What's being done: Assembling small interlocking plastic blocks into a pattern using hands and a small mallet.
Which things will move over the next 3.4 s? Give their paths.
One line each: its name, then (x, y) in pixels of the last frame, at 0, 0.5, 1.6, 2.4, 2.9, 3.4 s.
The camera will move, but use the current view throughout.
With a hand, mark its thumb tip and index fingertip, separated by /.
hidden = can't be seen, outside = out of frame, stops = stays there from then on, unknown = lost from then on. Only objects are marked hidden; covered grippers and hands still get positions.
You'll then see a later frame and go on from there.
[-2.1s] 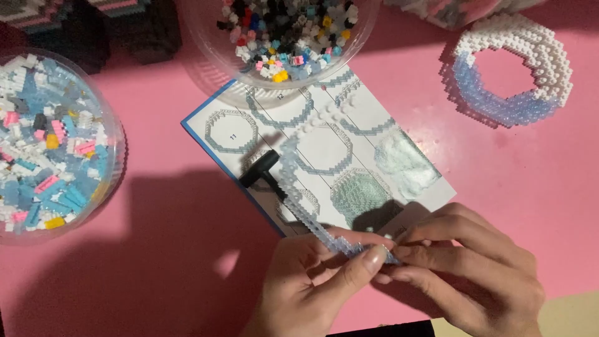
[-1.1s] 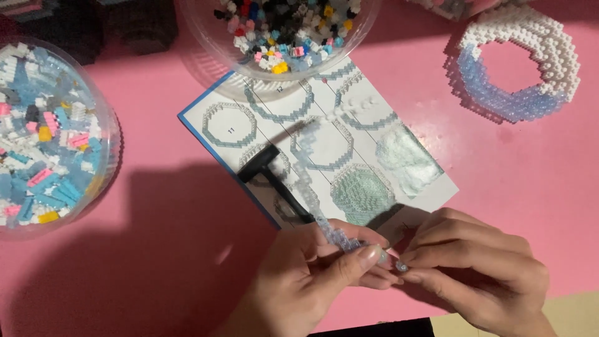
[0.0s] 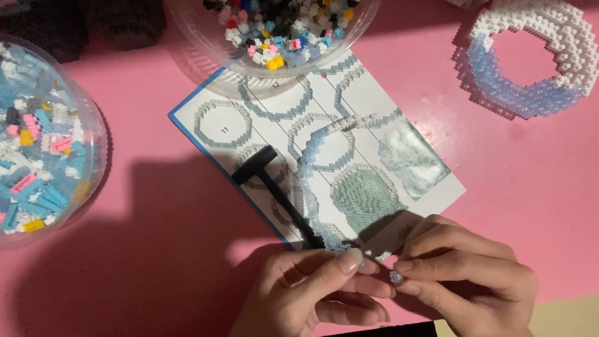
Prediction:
curved blue and white block strip: (310, 192) (315, 198) (317, 202) (316, 249) (320, 268) (323, 280)
tiny translucent blue block: (396, 277) (380, 278) (374, 279) hidden hidden hidden
left hand: (362, 272)/(382, 276) (367, 273)/(387, 287) (370, 276)/(390, 300) (370, 288)/(381, 299) unknown
right hand: (399, 283)/(396, 266) (381, 290)/(382, 272) (378, 290)/(374, 276) (388, 292)/(372, 268) (387, 277)/(403, 299) unknown

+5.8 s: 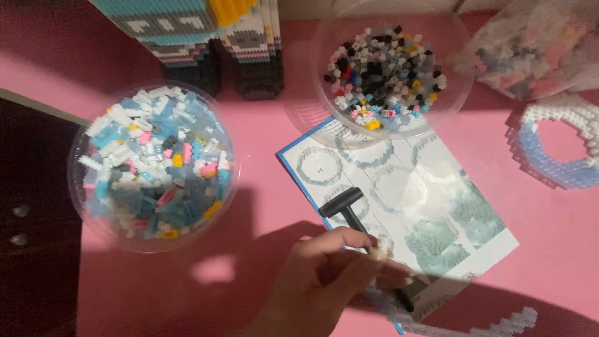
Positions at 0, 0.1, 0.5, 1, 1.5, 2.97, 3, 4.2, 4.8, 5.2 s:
curved blue and white block strip: (412, 324) (397, 320) (341, 300) (343, 299) (345, 302) (380, 310) (382, 310) (384, 306) (356, 320) outside
small black mallet: (356, 225) (356, 225) (356, 225) (356, 225) (356, 225) (356, 225) (356, 225) (356, 225) (356, 225) (370, 248)
small white block: hidden hidden hidden hidden hidden (402, 198) (396, 197) (404, 221) (391, 223) (391, 223)
left hand: (382, 258)/(386, 266) (367, 256)/(369, 261) (339, 257)/(348, 257) (342, 255)/(353, 252) (348, 258)/(353, 259) (344, 248)/(357, 242) (345, 248)/(357, 242) (351, 251)/(366, 250) (369, 308)/(369, 303) (374, 330)/(369, 328)

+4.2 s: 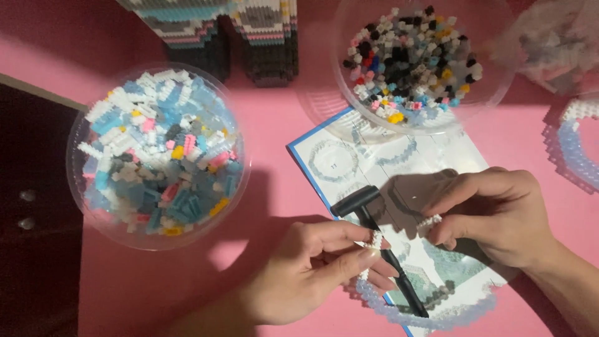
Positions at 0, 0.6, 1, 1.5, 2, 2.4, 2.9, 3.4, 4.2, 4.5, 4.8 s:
curved blue and white block strip: (407, 316) (375, 327) outside (384, 325) outside stops
small black mallet: (384, 251) (384, 251) (389, 250) (481, 259) (487, 256) (477, 248) (466, 252) (481, 261) (478, 252) (502, 254) (467, 253)
small white block: (430, 223) (413, 224) stops
left hand: (373, 254)/(387, 252) (392, 319)/(389, 312) outside (404, 328)/(400, 315) outside/(414, 247) (385, 269)/(416, 231) outside/(411, 233) (389, 310)/(412, 234) (415, 318)/(415, 235) outside/(419, 232) outside/(418, 235)
right hand: (431, 235)/(431, 215) (434, 261)/(420, 211) (423, 302)/(433, 285) (525, 303)/(510, 313) (546, 284)/(544, 321) (551, 277)/(545, 318) (539, 278)/(537, 318) (549, 281)/(539, 318) (522, 277)/(535, 289) (499, 295)/(508, 312) (524, 289)/(518, 335)

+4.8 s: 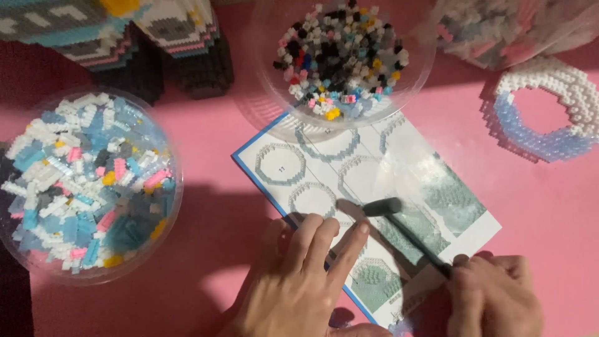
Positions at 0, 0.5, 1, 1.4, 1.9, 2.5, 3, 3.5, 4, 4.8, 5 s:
small black mallet: (410, 236) (448, 245) (405, 230) (404, 232) (425, 247) (413, 246) (433, 249) (413, 244) (434, 253) (439, 253) (442, 248)
left hand: (390, 330)/(364, 225) outside/(365, 222) (388, 336)/(362, 222) (384, 331)/(363, 223) (379, 328)/(360, 222) (382, 334)/(360, 226) (382, 331)/(359, 226) (380, 323)/(355, 229) stops
right hand: (469, 263)/(468, 310) (441, 241)/(443, 278) (459, 244)/(466, 296) (461, 244)/(454, 281) (477, 270)/(475, 307) (459, 244)/(464, 304) (449, 246)/(459, 300) (449, 242)/(464, 303) (439, 237)/(454, 283) (455, 246)/(459, 266) (465, 233)/(464, 279)

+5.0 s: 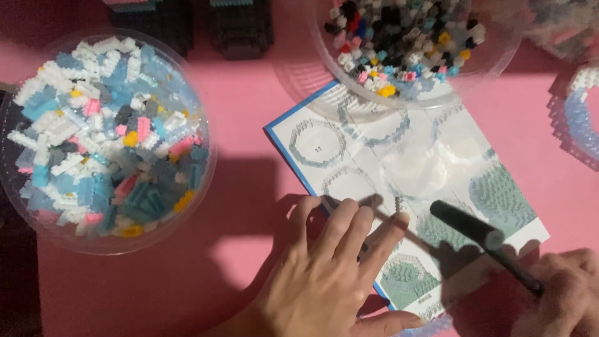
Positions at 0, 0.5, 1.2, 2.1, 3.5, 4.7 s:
curved blue and white block strip: (429, 326) (429, 326) (429, 326) (429, 326) (429, 326) (335, 280)
small black mallet: (496, 252) (458, 230) (481, 254) (458, 234) (511, 178) (511, 178)
small white block: (401, 204) (401, 204) (401, 204) (401, 204) hidden (413, 212)
left hand: (419, 320)/(401, 215) (416, 322)/(398, 216) (417, 327)/(398, 217) (411, 313)/(394, 217) (388, 314)/(358, 235) (354, 237)/(351, 220)
right hand: (527, 238)/(518, 287) (522, 236)/(509, 271) (522, 246)/(513, 281) (517, 243)/(513, 270) (397, 237)/(400, 206) (410, 232)/(420, 210)

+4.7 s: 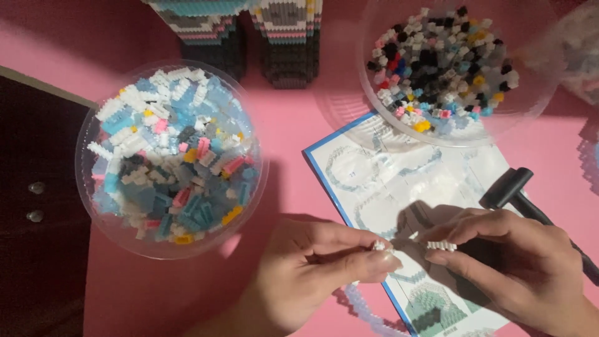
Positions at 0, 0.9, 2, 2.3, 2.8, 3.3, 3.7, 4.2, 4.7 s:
curved blue and white block strip: (360, 304) (367, 265) (368, 271) (369, 271) (370, 274) (370, 271) (369, 270) (367, 259) (374, 263)
small white block: (441, 245) (430, 305) (435, 306) (436, 307) (439, 301) (436, 295) (435, 293) (430, 282) (426, 273)
left hand: (389, 266)/(385, 249) (327, 185)/(374, 200) (317, 185)/(371, 203) (319, 185)/(371, 204) (319, 187)/(372, 207) (322, 188)/(374, 210) (319, 183)/(378, 213) (316, 195)/(375, 213) (367, 222)/(384, 213)
right hand: (438, 264)/(449, 244) (424, 303)/(423, 304) (425, 302)/(436, 309) (424, 301)/(437, 309) (423, 293)/(445, 302) (420, 281)/(436, 296) (421, 274)/(436, 301) (428, 270)/(428, 293) (415, 262)/(395, 219)

